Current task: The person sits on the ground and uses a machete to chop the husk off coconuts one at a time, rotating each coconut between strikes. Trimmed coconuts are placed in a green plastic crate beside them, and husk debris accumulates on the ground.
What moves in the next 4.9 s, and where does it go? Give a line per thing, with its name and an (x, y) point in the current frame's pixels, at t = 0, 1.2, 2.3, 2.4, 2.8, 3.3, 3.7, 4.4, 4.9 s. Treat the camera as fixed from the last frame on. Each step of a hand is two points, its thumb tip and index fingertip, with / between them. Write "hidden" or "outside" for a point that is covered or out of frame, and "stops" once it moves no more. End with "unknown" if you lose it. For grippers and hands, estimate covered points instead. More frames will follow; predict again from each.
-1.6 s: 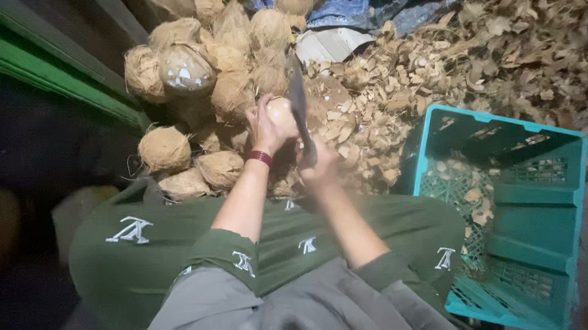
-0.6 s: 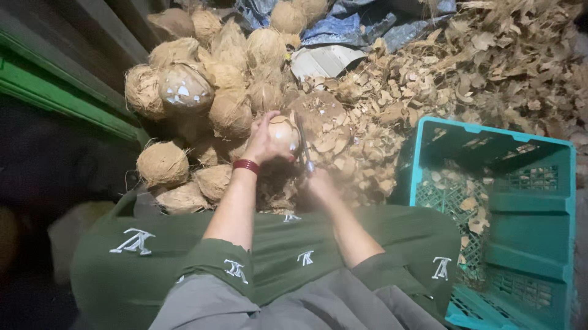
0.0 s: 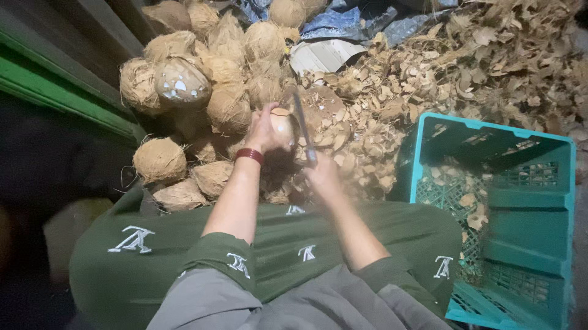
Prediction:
machete: (303, 128) (307, 135) (303, 123) (304, 126) (324, 118) (298, 137) (321, 132) (301, 136) (304, 129)
left hand: (292, 147)/(277, 102) (286, 144)/(262, 104) (293, 137)/(284, 102) (295, 144)/(285, 104) (299, 140)/(290, 106) (286, 136)/(271, 100) (287, 137)/(276, 102) (289, 138)/(258, 95) (290, 145)/(278, 104)

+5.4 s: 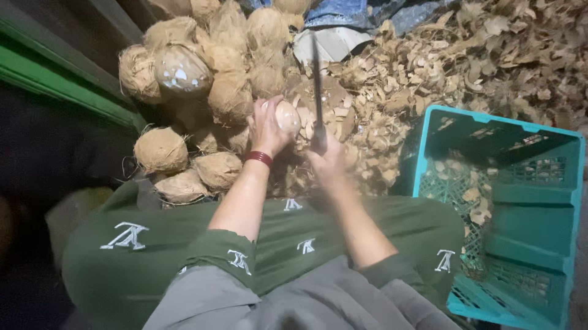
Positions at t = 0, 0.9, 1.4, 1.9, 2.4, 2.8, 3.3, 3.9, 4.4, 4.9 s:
partly shelled coconut: (283, 120) (275, 116) (282, 116) (270, 117) (264, 117) (272, 119) stops
machete: (318, 93) (303, 119) (308, 127) (295, 123) (295, 117) (313, 123) (310, 88) (302, 132) (297, 120) (284, 105)
left hand: (292, 131)/(280, 97) (287, 133)/(273, 90) (292, 131)/(280, 95) (286, 137)/(261, 95) (277, 133)/(251, 95) (283, 130)/(256, 95) (287, 135)/(283, 99) (285, 133)/(270, 94) (285, 135)/(276, 102) (289, 137)/(277, 96)
right hand: (305, 155)/(307, 146) (301, 166)/(305, 156) (299, 167)/(303, 160) (293, 165)/(296, 156) (307, 166)/(310, 155) (316, 157)/(314, 154) (303, 157)/(307, 140) (303, 171)/(302, 170) (306, 160)/(302, 156) (301, 161)/(301, 141)

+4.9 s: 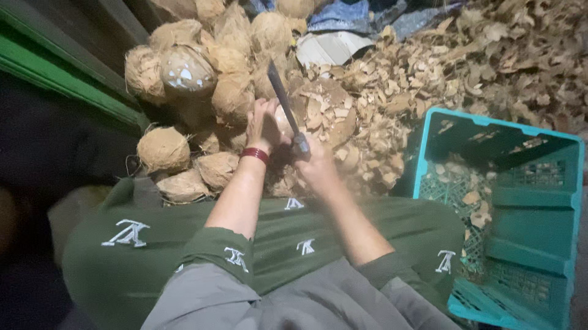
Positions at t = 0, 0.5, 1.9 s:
machete: (287, 108) (308, 131) (301, 130)
left hand: (291, 140)/(280, 99) (291, 132)/(266, 98) (288, 133)/(261, 99)
right hand: (303, 164)/(304, 143) (304, 169)/(308, 160) (303, 169)/(302, 165)

